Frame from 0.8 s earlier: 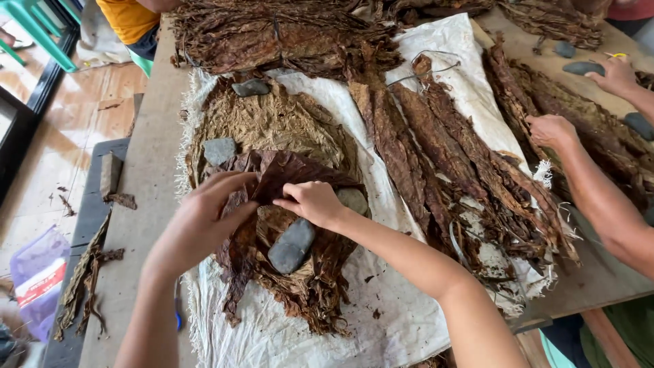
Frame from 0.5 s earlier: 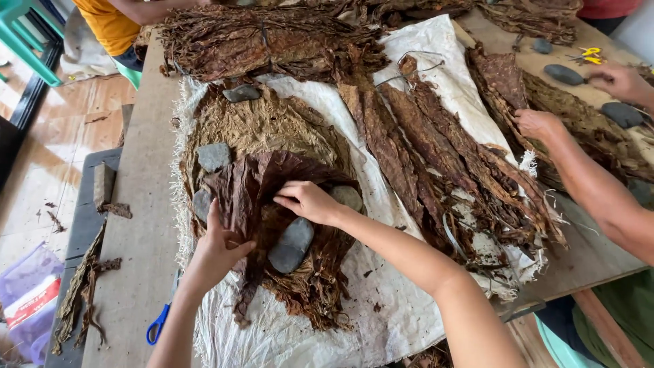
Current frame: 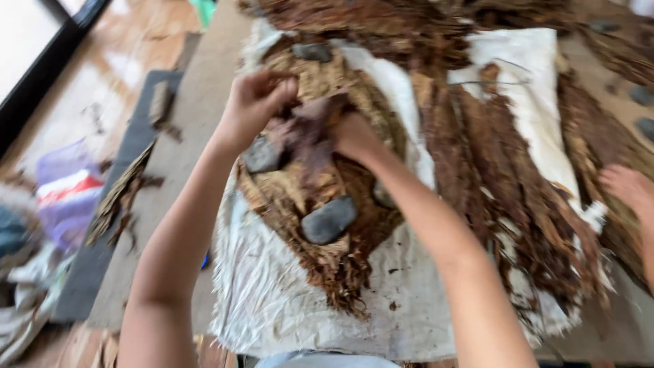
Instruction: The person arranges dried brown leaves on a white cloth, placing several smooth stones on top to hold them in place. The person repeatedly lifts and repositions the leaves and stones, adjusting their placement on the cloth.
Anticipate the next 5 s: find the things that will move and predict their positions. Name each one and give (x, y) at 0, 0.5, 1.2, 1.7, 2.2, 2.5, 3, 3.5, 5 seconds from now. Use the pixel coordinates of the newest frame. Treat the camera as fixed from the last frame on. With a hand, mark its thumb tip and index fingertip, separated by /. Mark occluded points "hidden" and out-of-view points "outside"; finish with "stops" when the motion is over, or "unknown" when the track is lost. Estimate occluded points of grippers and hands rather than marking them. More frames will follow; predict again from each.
large dried brown leaf: (315, 169) (330, 166) (315, 138) (320, 153) (321, 158) (320, 160) (319, 161) (316, 160) (325, 153)
flat angular gray stone: (291, 110) (288, 112) (236, 102) stops
left hand: (301, 91)/(301, 78) (284, 124)/(284, 109) (290, 76)/(278, 73) (268, 88)/(264, 80) (262, 85)/(264, 87) (285, 82)/(274, 86) (263, 93)/(258, 83) (248, 91)/(255, 84) (272, 101)/(262, 73)
right hand: (329, 132)/(335, 135) (342, 77)/(343, 85) (309, 66)/(304, 50) (330, 82)/(330, 74) (324, 103)/(329, 86) (322, 98)/(314, 78) (320, 99)/(321, 89) (323, 105)/(318, 87) (325, 100)/(320, 93)

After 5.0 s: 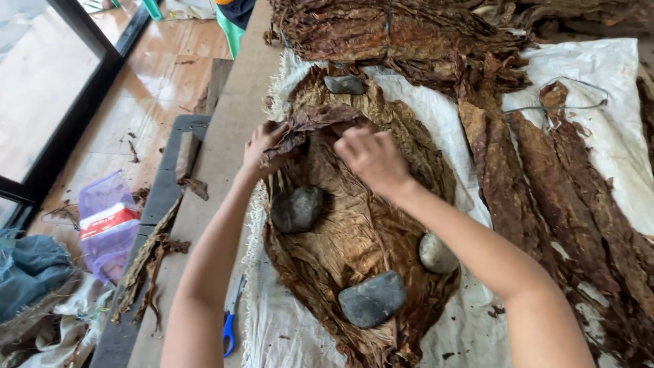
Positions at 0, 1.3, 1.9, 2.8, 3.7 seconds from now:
large dried brown leaf: (349, 204) (351, 203) (365, 216) (355, 213) (353, 188)
round greenish-gray stone: (437, 252) (445, 260) (432, 195) stops
oblong dark gray stone: (344, 85) (344, 85) (344, 85) (257, 84) (305, 77)
left hand: (292, 150)/(281, 120) (423, 276)/(440, 243) (423, 143)/(417, 133) (256, 74)/(258, 69) (315, 103)/(312, 69)
right hand: (348, 152)/(343, 145) (431, 149)/(432, 158) (431, 158)/(434, 161) (367, 136)/(371, 106) (344, 81)/(337, 73)

